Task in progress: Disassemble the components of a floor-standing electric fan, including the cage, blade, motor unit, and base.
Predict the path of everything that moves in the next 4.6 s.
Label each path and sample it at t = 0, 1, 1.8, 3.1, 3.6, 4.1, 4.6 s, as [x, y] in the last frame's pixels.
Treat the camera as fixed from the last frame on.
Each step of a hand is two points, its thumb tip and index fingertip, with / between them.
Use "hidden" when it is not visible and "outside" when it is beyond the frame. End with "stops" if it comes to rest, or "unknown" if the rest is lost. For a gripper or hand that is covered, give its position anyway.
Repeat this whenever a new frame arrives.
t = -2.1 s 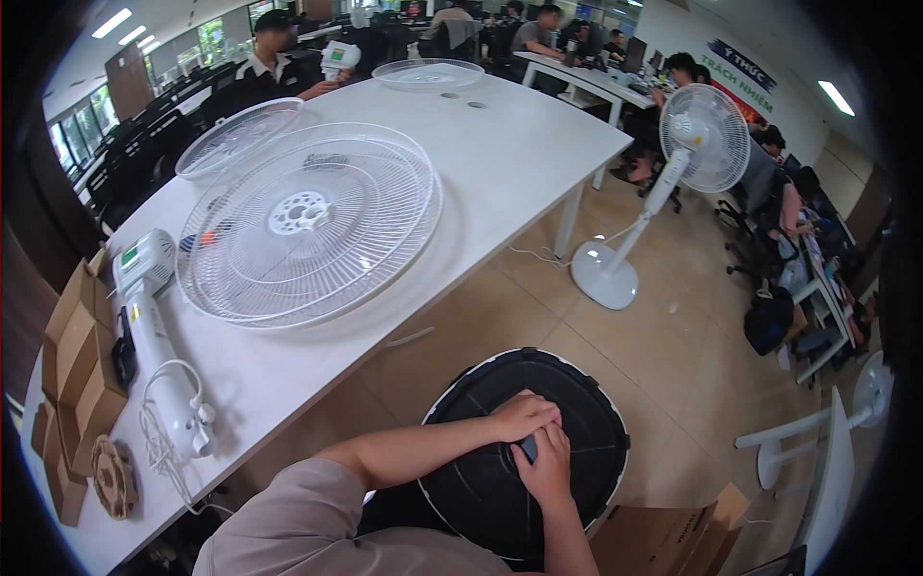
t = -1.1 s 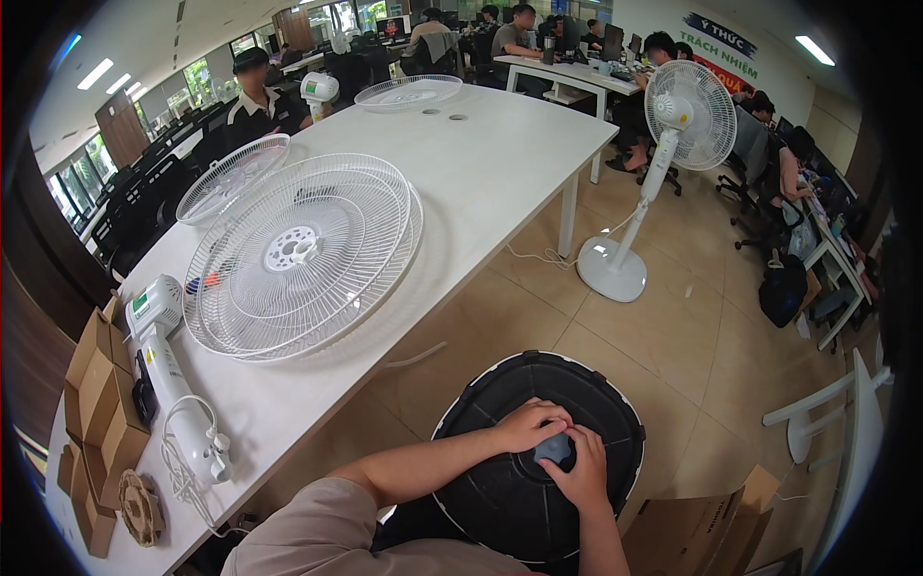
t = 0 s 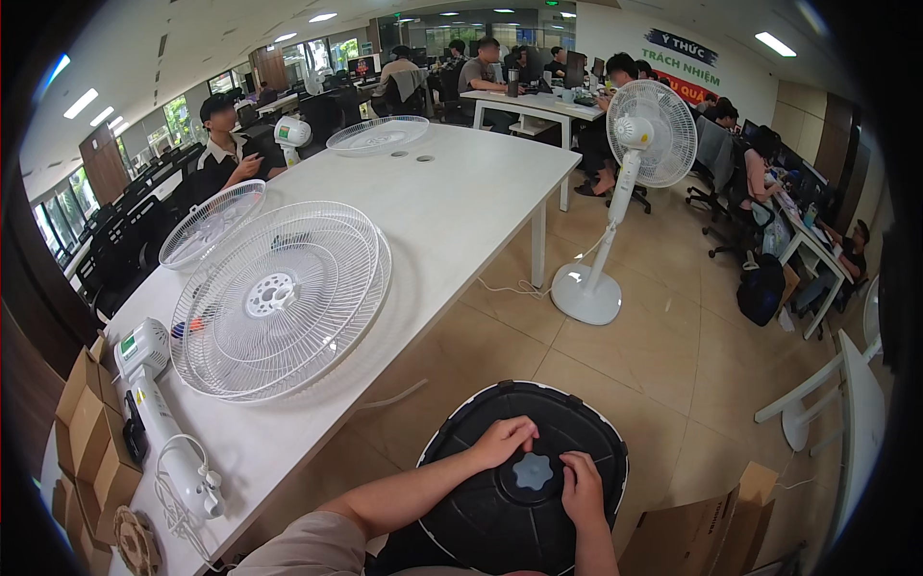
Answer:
left hand: [533, 423]/[535, 438] [535, 432]/[538, 439] [539, 449]/[543, 448] [542, 433]/[541, 428] [543, 429]/[542, 427] [542, 424]/[543, 427] [548, 457]/[551, 454]
right hand: [561, 470]/[565, 457] [567, 461]/[565, 452] [542, 475]/[558, 455] [525, 481]/[545, 448] [520, 475]/[543, 439] [530, 481]/[540, 448] [565, 466]/[566, 447]

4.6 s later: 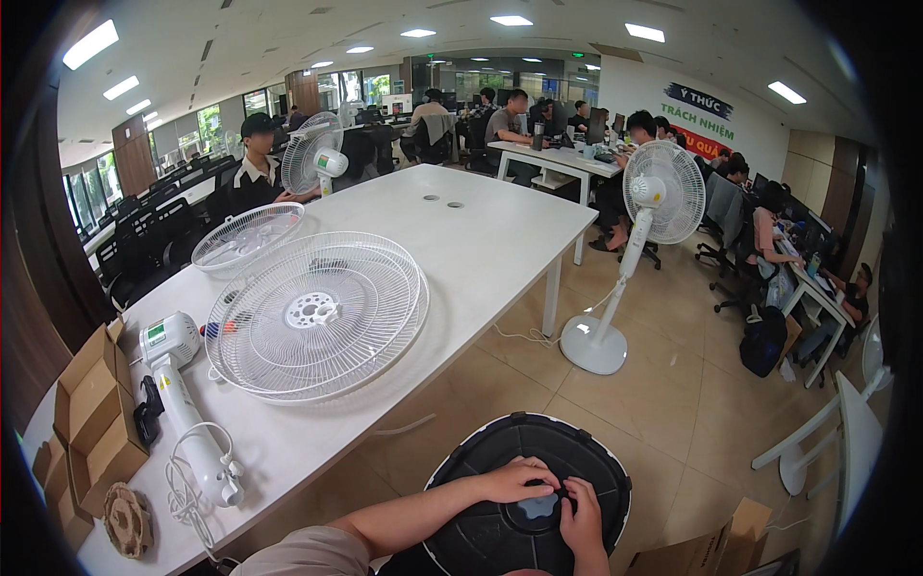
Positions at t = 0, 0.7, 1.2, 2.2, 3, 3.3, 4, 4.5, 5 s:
blue-grey star-shaped screw knob: [538, 503] [536, 498] [534, 498] [531, 508] [542, 507] [522, 509] [527, 505] [527, 501] [383, 453]
left hand: [550, 491]/[552, 490] [535, 443]/[524, 456] [533, 448]/[523, 456] [531, 516]/[536, 492] [534, 531]/[563, 493] [517, 535]/[550, 496] [530, 528]/[555, 495] [539, 513]/[559, 487] [368, 436]/[406, 418]
right hand: [565, 501]/[568, 483] [567, 501]/[566, 487] [568, 500]/[567, 485] [567, 508]/[566, 494] [572, 505]/[571, 489] [557, 507]/[557, 492] [563, 503]/[564, 488] [564, 508]/[564, 493] [548, 505]/[551, 493]

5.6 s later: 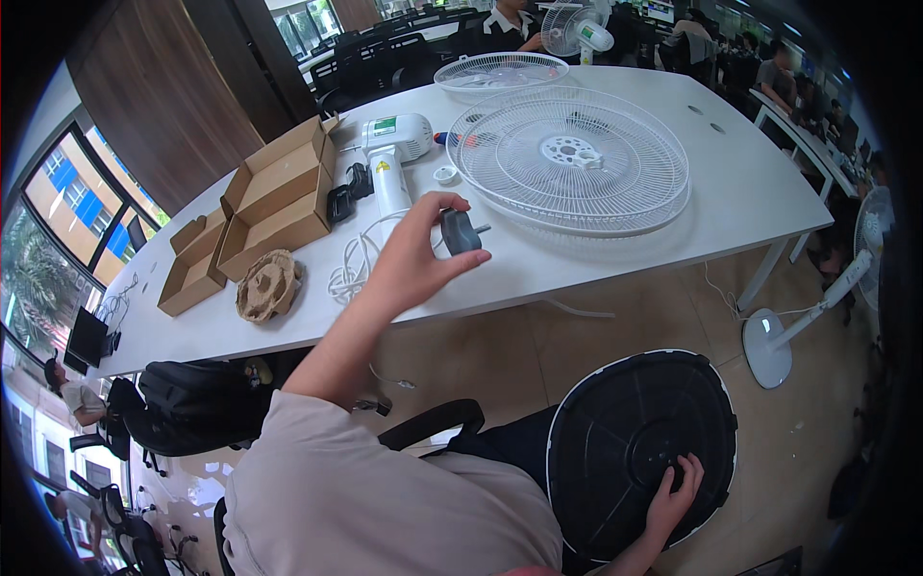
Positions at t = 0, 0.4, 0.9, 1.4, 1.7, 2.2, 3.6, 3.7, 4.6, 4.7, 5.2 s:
blue-grey star-shaped screw knob: [460, 233] [470, 230] [507, 228] [494, 231] stops
black and white round fan base: [645, 454] [642, 458] [652, 460] [658, 454] [655, 452] [656, 455] [732, 454] [735, 450] [786, 283] [788, 281] [777, 264]
left hand: [484, 261]/[463, 206] [484, 251]/[459, 217] [501, 252]/[486, 239] [577, 406]/[584, 390] [597, 379]/[598, 358] [614, 378]/[618, 378] [615, 413]/[653, 409] [622, 413]/[661, 405] [721, 230]/[736, 238] [725, 234]/[739, 242] [725, 238]/[738, 248]
right hand: [673, 472]/[681, 461] [675, 471]/[683, 460] [679, 477]/[687, 468] [670, 474]/[679, 465] [702, 517]/[720, 513] [684, 531]/[681, 517] outside/[742, 544] outside/[732, 550] [792, 365]/[792, 351] [795, 364]/[795, 350] [802, 345]/[799, 329]

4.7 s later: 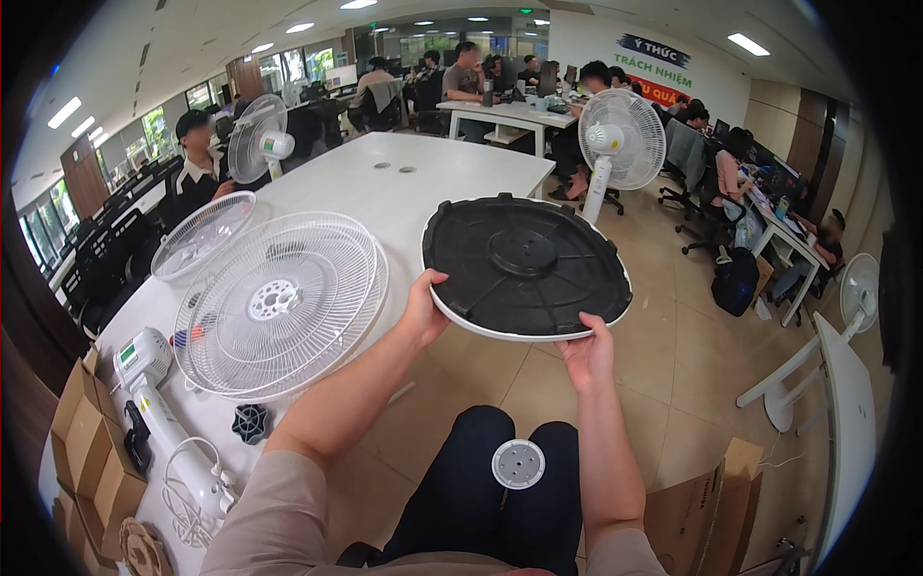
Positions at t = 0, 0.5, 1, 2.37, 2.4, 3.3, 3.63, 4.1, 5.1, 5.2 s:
black and white round fan base: [525, 265] [512, 260] [493, 250] [443, 223] stops
white fan stand pole: [518, 464] [518, 464] [518, 464] [518, 471] [518, 471] [530, 424] [560, 367] [542, 366] [449, 193] [444, 197]
left hand: [443, 273]/[464, 265] [446, 276]/[465, 271] [437, 267]/[467, 272] [518, 485]/[540, 437] [517, 487]/[539, 437] [526, 427]/[529, 359] [535, 366]/[521, 274] [517, 310]/[502, 270] [510, 341]/[507, 314] [509, 351]/[506, 324]
right hand: [583, 313]/[575, 302] [579, 292]/[569, 280] [556, 269]/[548, 262] [546, 393]/[547, 398] [551, 401]/[550, 405] [543, 442]/[559, 422] [567, 424]/[599, 400] [564, 440]/[586, 423] [498, 251]/[514, 245] [492, 251]/[510, 245]

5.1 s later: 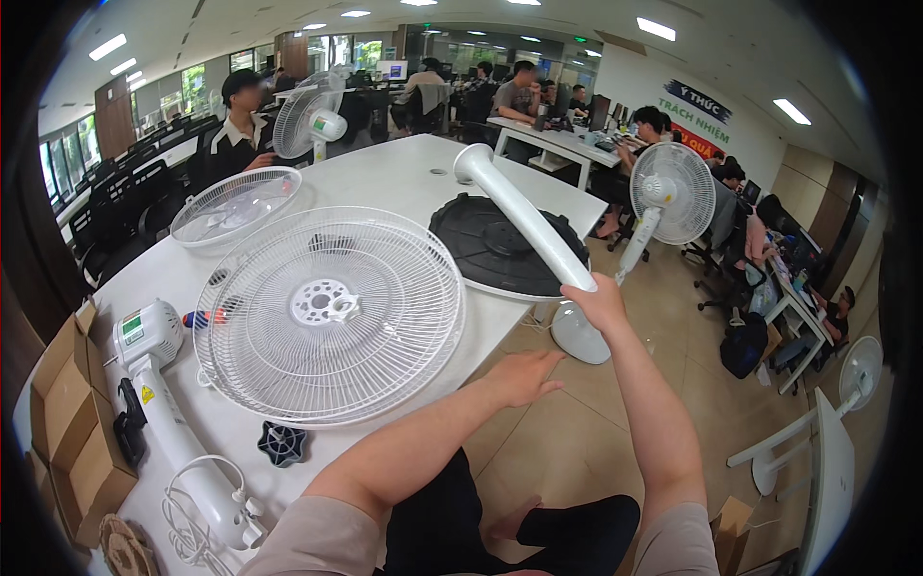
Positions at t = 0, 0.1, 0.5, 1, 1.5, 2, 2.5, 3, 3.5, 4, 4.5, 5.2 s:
white fan stand pole: [531, 222] [524, 224] [514, 232] [516, 232] stops
left hand: [561, 382]/[559, 354] [556, 391]/[554, 363] [532, 414]/[531, 386] [524, 418]/[523, 393] [522, 420]/[523, 395] [518, 404]/[520, 375] [509, 401]/[509, 373] [500, 408]/[499, 380] [501, 416]/[498, 391] [492, 436]/[492, 411] [507, 438]/[510, 413] [499, 421]/[503, 396]
right hand: [564, 290]/[576, 286] [557, 288]/[571, 285] [552, 286]/[567, 280] [551, 288]/[568, 274] [631, 407]/[638, 395] [525, 520]/[528, 512] [525, 529]/[528, 522] [512, 528]/[514, 522] [524, 508]/[526, 500] [496, 506]/[495, 498] stops

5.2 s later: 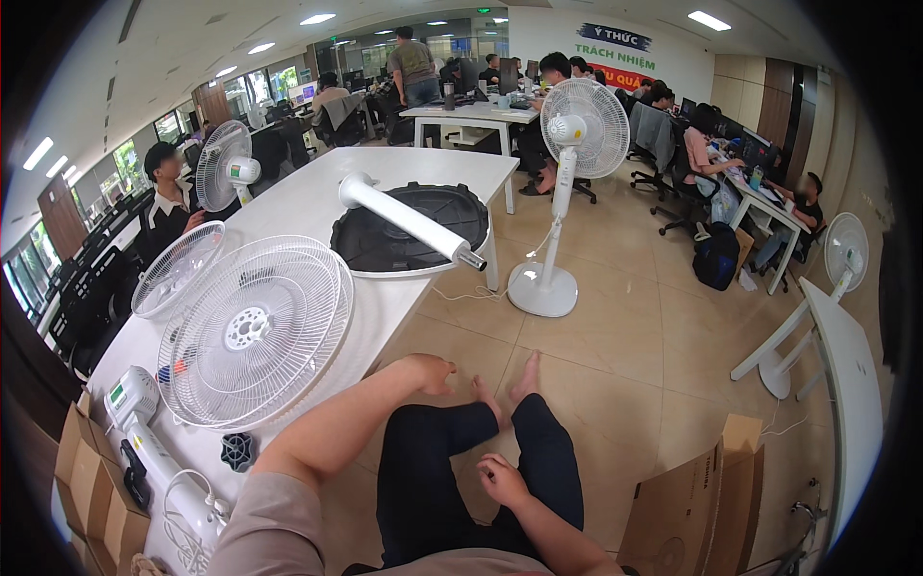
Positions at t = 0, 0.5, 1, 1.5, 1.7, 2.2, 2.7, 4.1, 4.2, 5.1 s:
large open Toshiba cardboard box: [695, 504] [695, 504] [695, 504] [695, 504] [718, 520] [710, 458] [610, 395] [572, 426] [565, 429] [532, 396]
left hand: [451, 395]/[451, 370] [446, 386]/[446, 361] [453, 390]/[450, 370] [533, 453]/[535, 437] [556, 460]/[562, 445] [514, 449]/[517, 437] [492, 441]/[492, 428] [533, 464]/[514, 461] [532, 470]/[512, 467] [535, 447]/[507, 439]
right hand: [480, 474]/[479, 466] [467, 477]/[466, 472] [492, 453]/[492, 448] [705, 507]/[731, 489] [720, 503]/[734, 499] [681, 445]/[686, 448] [574, 411]/[581, 408] [544, 496]/[546, 483] [532, 511]/[543, 484] [589, 409]/[594, 417]

